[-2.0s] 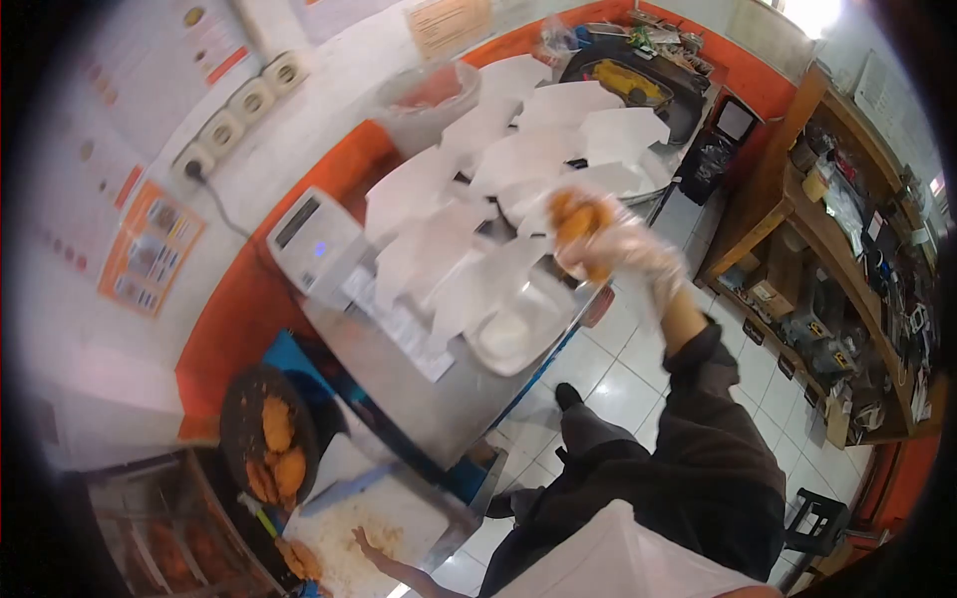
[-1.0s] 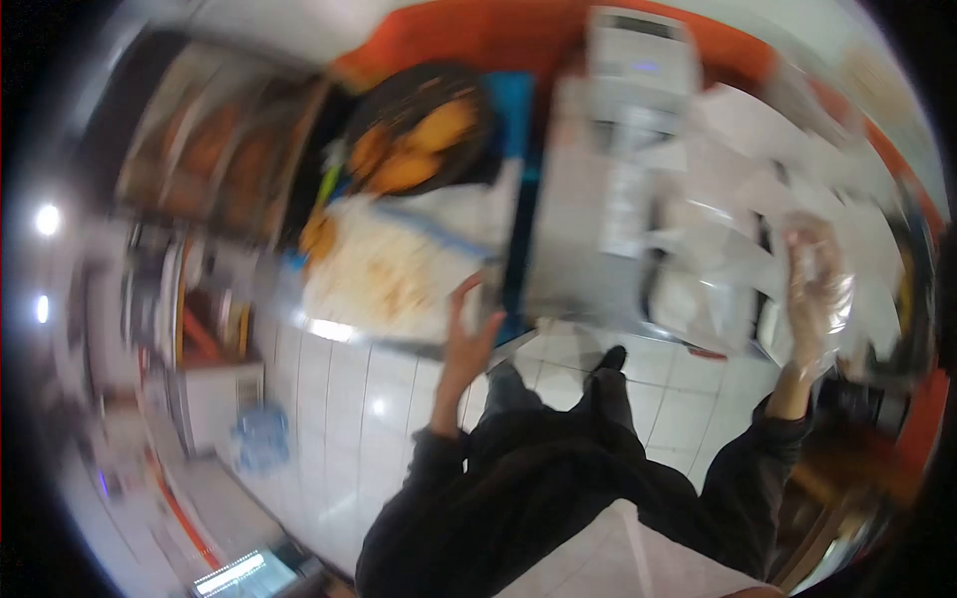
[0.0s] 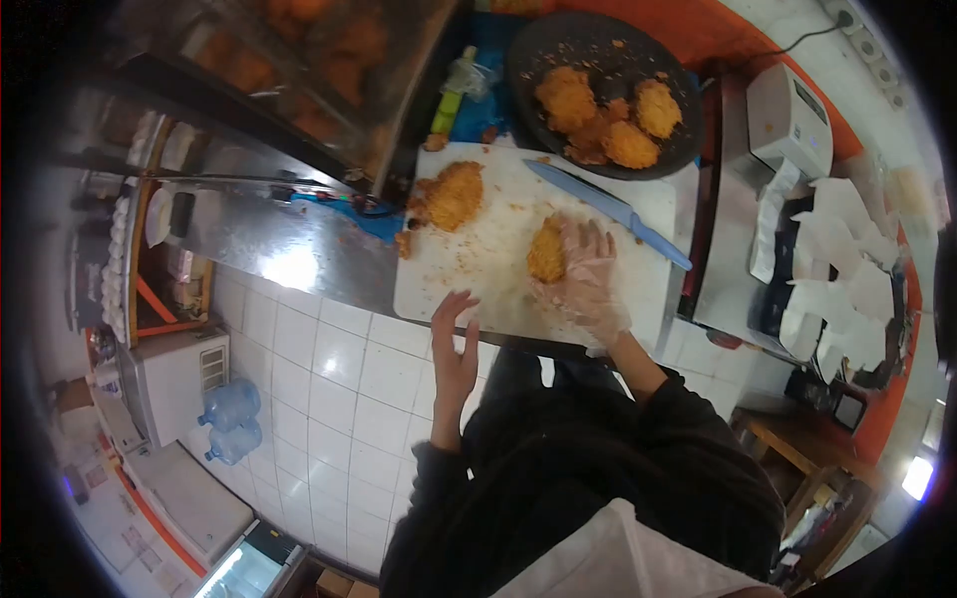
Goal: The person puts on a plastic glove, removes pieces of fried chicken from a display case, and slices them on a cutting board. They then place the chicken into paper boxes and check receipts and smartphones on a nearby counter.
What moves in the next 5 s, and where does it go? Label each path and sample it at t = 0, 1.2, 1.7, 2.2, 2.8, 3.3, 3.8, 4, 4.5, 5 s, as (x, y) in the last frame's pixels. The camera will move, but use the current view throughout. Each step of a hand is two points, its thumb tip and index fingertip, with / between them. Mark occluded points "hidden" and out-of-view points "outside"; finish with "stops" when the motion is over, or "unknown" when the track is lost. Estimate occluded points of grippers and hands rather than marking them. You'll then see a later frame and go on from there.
blue-handled knife: (613, 208) (607, 278) (610, 276) (604, 305) (609, 260) (633, 216) (557, 184) (553, 182) (615, 201) (615, 201)
fried chicken piece: (550, 251) (582, 265) (582, 265) (582, 265) (582, 265) (582, 265) (575, 237) stops
left hand: (472, 316)/(471, 299) (560, 279)/(544, 237) (559, 286)/(544, 242) (556, 315)/(545, 269) (561, 265)/(555, 223) (574, 295)/(559, 228) (565, 246)/(521, 193) (536, 248)/(480, 203) (467, 289)/(443, 263) (436, 316)/(433, 297)
right hand: (532, 269)/(561, 211) (627, 288)/(616, 277) (640, 298)/(620, 284) (627, 318)/(615, 312) (645, 247)/(635, 247) (641, 226)/(612, 197) (567, 199)/(559, 181) (568, 191)/(558, 174) (611, 207)/(611, 183) (560, 217)/(553, 181)

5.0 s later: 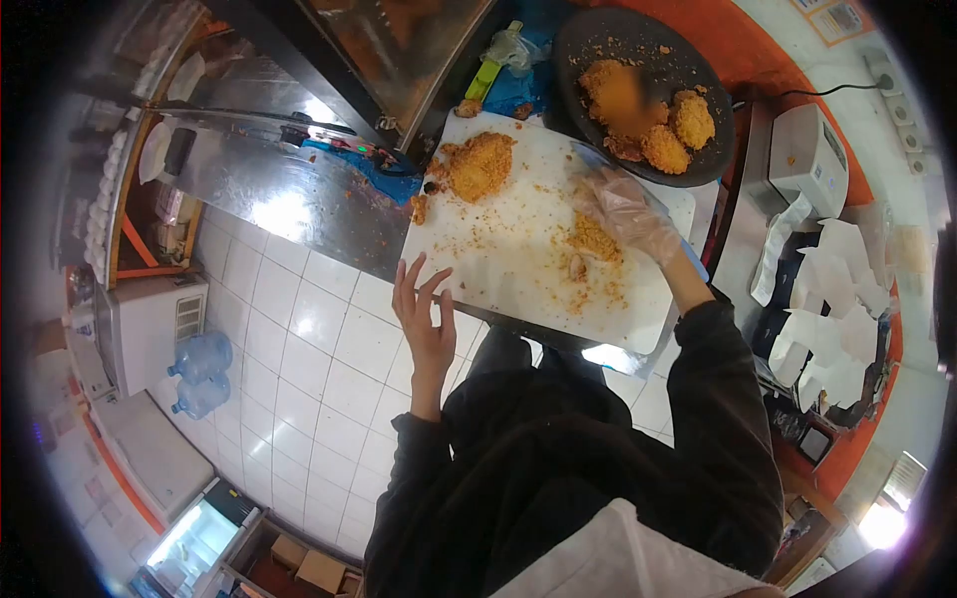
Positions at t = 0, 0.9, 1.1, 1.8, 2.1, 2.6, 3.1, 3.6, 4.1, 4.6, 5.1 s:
blue-handled knife: (643, 202) (643, 202) (643, 202) (643, 202) (643, 202) (643, 202) (643, 202) (643, 202) (647, 219) (634, 259) (627, 264)
fried chicken piece: (595, 236) (535, 173) (514, 152) (522, 159) (517, 160) (468, 149) stops
fried chicken piece: (480, 166) (480, 166) (480, 166) (572, 237) (595, 247) stops
left hand: (447, 288)/(448, 267) (432, 283)/(434, 264) (395, 305)/(396, 288) (394, 297)/(397, 280) (403, 281)/(408, 263) (385, 276)/(389, 260) (376, 272)/(379, 258) (394, 273)/(397, 255) (536, 240)/(549, 220) (580, 260)/(573, 215) (570, 257)/(566, 217)
right hand: (586, 206)/(584, 169) (527, 195)/(536, 143) (496, 175)/(515, 111) (566, 244)/(567, 196) (514, 199)/(520, 136) (475, 151)/(489, 111) (509, 122)/(495, 90) (621, 212)/(620, 183) (672, 260)/(671, 229) (660, 279)/(644, 255) (641, 270)/(640, 273)

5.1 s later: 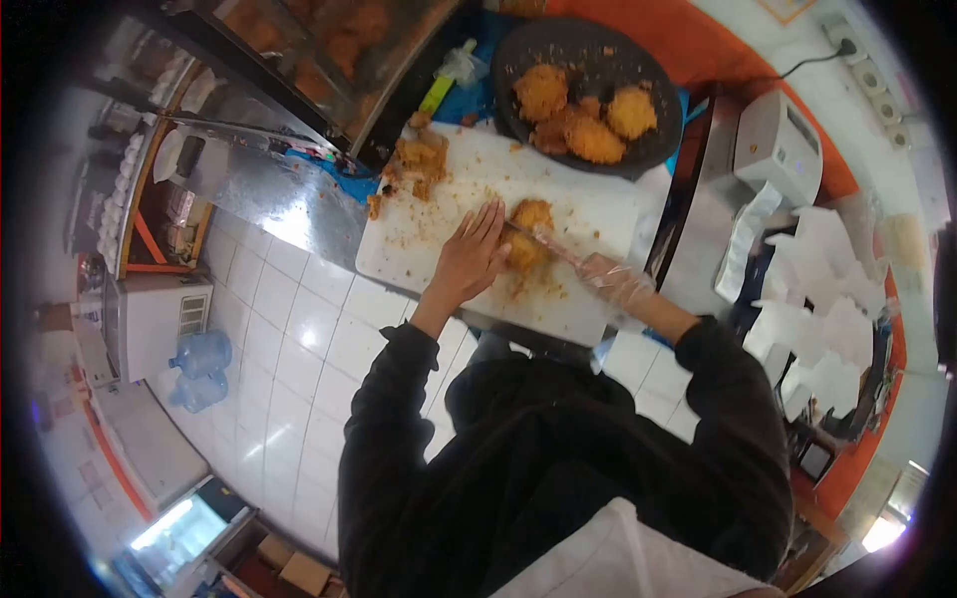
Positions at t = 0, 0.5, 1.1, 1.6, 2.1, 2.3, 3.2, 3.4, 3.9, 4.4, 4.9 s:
blue-handled knife: (565, 254) (554, 255) (549, 278) (560, 242) (569, 224) (559, 222) (512, 171) (512, 171) (512, 171) (512, 171) (586, 177)
fried chicken piece: (526, 235) (526, 235) (526, 235) (526, 235) (526, 235) (526, 235) (502, 239) (435, 257) (395, 236) stops
fried chicken piece: (540, 93) (540, 93) (540, 93) (540, 93) (540, 93) (540, 93) (540, 93) (540, 93) (523, 86) (524, 153) (525, 249)
left hand: (502, 246)/(498, 208) (498, 245)/(498, 205) (493, 264)/(492, 218) (507, 236)/(510, 191) unknown
right hand: (586, 263)/(588, 266) (571, 284)/(574, 284) (568, 315)/(564, 312) (587, 282)/(583, 283) (605, 262)/(610, 259) (593, 264)/(591, 257) (482, 266)/(484, 223) (427, 276)/(415, 236) (481, 95)/(504, 57) (505, 168)/(552, 118) (617, 203)/(620, 186)

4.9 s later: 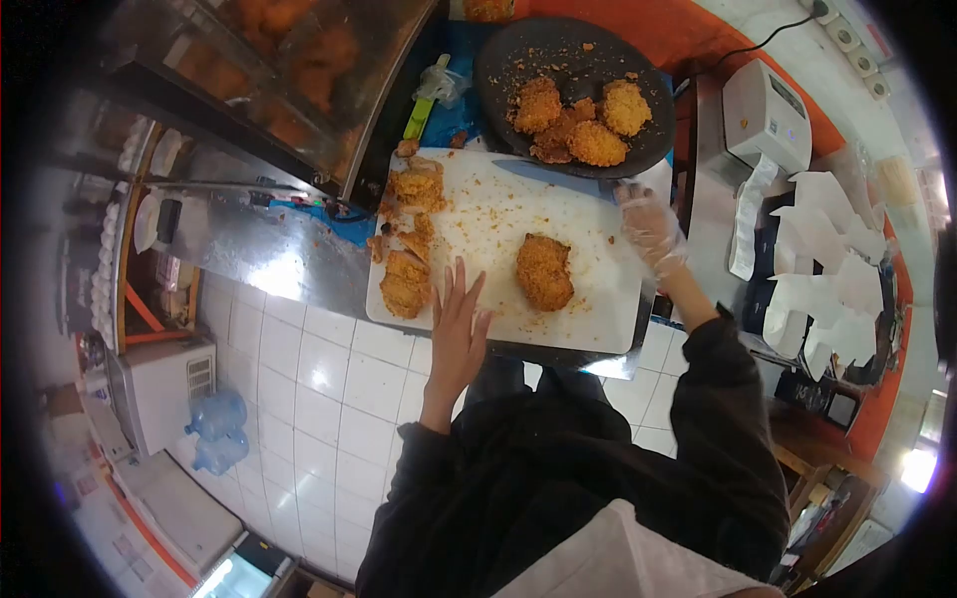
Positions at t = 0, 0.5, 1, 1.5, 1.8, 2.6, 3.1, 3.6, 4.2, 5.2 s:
blue-handled knife: (595, 184) (584, 271) (579, 266) (579, 284) (572, 292) (573, 312) (582, 269) (582, 253) (592, 205) (592, 205)
fried chicken piece: (544, 272) (544, 272) (544, 272) (544, 272) (544, 272) (544, 272) (544, 272) (544, 272) (537, 268) (483, 194)
dark fried chicken piece: (537, 105) (537, 105) (537, 105) (537, 105) (537, 105) (537, 105) (537, 105) (537, 105) (537, 105) (543, 218)
left hand: (485, 303)/(479, 266) (528, 288)/(492, 245) (522, 284)/(504, 243) unknown
right hand: (624, 203)/(624, 186) (621, 282)/(603, 262) (591, 272)/(574, 253) (609, 297)/(595, 284) (602, 300)/(590, 297) (603, 322)/(593, 323) (612, 292)/(605, 283) (626, 268)/(607, 259) (525, 303)/(530, 234) (538, 183)/(552, 152)

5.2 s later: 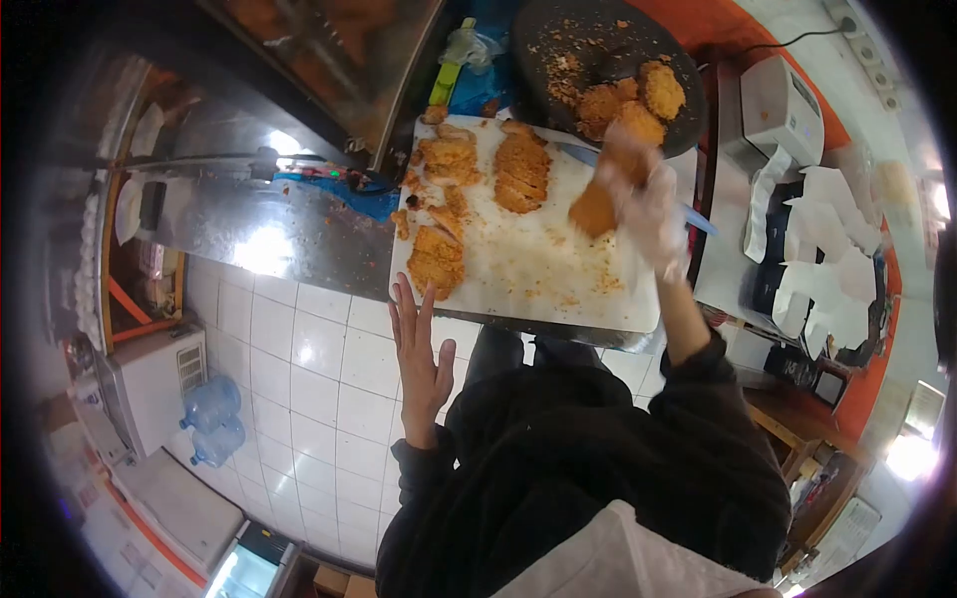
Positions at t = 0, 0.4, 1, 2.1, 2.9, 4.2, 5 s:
blue-handled knife: (658, 197) (643, 181) (631, 267) (602, 296) (633, 250) (680, 204) (651, 179)
dark fried chicken piece: (601, 199) (594, 250) (594, 250) (594, 250) (594, 250) (594, 250) (497, 261)
right hand: (604, 165)/(615, 134) (672, 199)/(671, 177) (663, 284)/(632, 255) (623, 322)/(621, 318) (661, 268)/(651, 257) (676, 217)/(651, 178) (506, 278)/(503, 220)

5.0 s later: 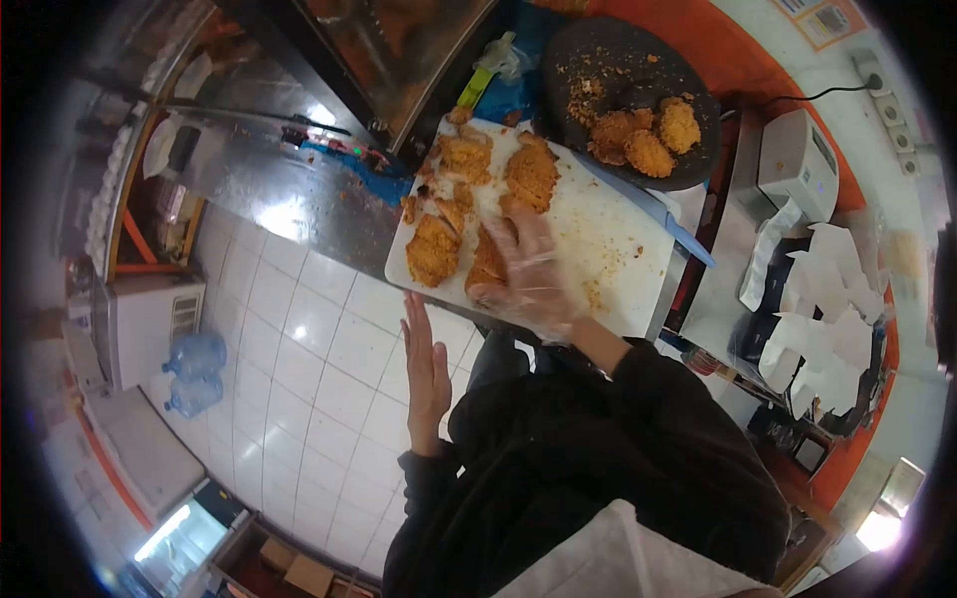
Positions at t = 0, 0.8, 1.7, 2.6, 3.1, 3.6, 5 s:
blue-handled knife: (648, 203) (648, 203) (649, 275) (641, 291) (634, 303) (663, 264) (581, 179)
small fried chicken piece: (648, 154) (604, 257) (631, 270) (631, 270) (631, 270) (631, 270) (596, 211)
left hand: (439, 335)/(416, 292) (465, 302)/(438, 246) (610, 268)/(604, 227) (604, 286)/(603, 241) (597, 295)/(596, 248) (614, 261)/(618, 216) (602, 245)/(601, 240)
right hand: (495, 274)/(500, 218) (618, 267)/(597, 247) (672, 299)/(655, 275) (661, 324)/(654, 310) (652, 331)/(647, 328) (673, 295)/(655, 262) (614, 207)/(601, 190)

